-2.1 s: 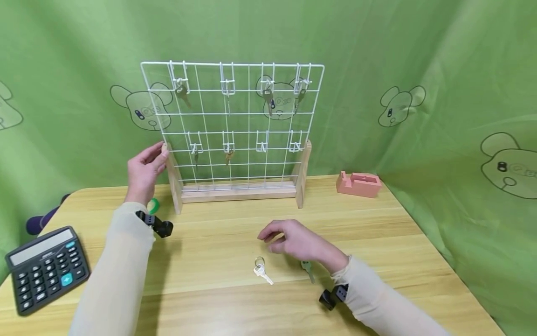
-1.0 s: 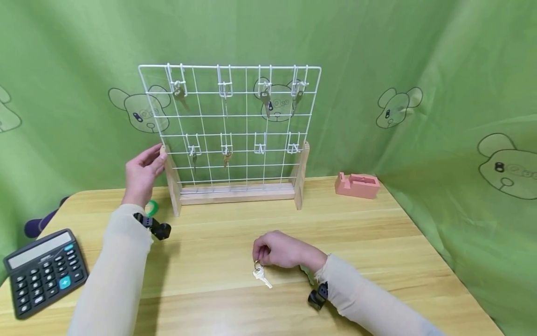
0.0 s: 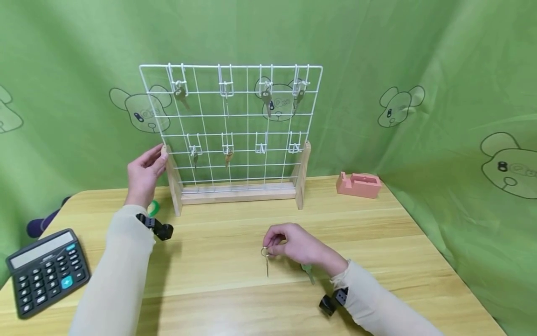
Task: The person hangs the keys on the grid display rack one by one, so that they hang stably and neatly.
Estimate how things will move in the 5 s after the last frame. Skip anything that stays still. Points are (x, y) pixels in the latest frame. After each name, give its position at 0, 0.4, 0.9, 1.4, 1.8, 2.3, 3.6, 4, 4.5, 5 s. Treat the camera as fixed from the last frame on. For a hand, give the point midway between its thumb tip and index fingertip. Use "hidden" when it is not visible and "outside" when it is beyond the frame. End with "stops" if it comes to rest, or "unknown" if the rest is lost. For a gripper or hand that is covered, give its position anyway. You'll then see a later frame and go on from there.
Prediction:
silver key on a ring: (267, 261) (268, 254) (269, 243) (268, 226) (268, 211) (266, 190) (266, 162) (265, 161) (262, 157) (262, 157)
right hand: (280, 249) (282, 243) (283, 233) (283, 215) (284, 200) (283, 182) (282, 157) (281, 155) (283, 160) (290, 180)

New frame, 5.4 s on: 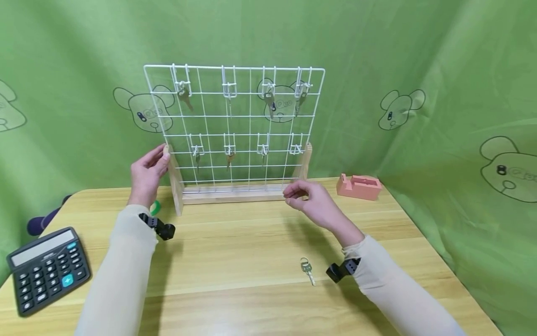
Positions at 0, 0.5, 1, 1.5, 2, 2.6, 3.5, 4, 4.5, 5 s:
silver key on a ring: (307, 268) (307, 268) (307, 268) (307, 269) (311, 273) (301, 256) (296, 233) (296, 222) (298, 210) (298, 200)
right hand: (298, 196) (307, 218) (316, 243) (317, 257) (318, 258) (314, 245) (311, 226) (312, 215) (313, 201) (313, 190)

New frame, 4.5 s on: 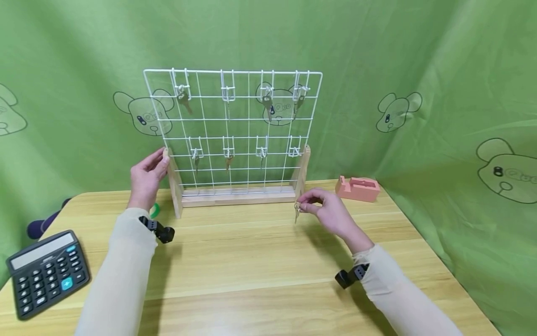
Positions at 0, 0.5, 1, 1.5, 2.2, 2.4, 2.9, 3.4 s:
silver key on a ring: (297, 212) (296, 202) (298, 193) (298, 185) (301, 172) (300, 171) (300, 167) hidden
right hand: (312, 203) (312, 192) (313, 185) (314, 176) (317, 163) (316, 161) (317, 157) unknown

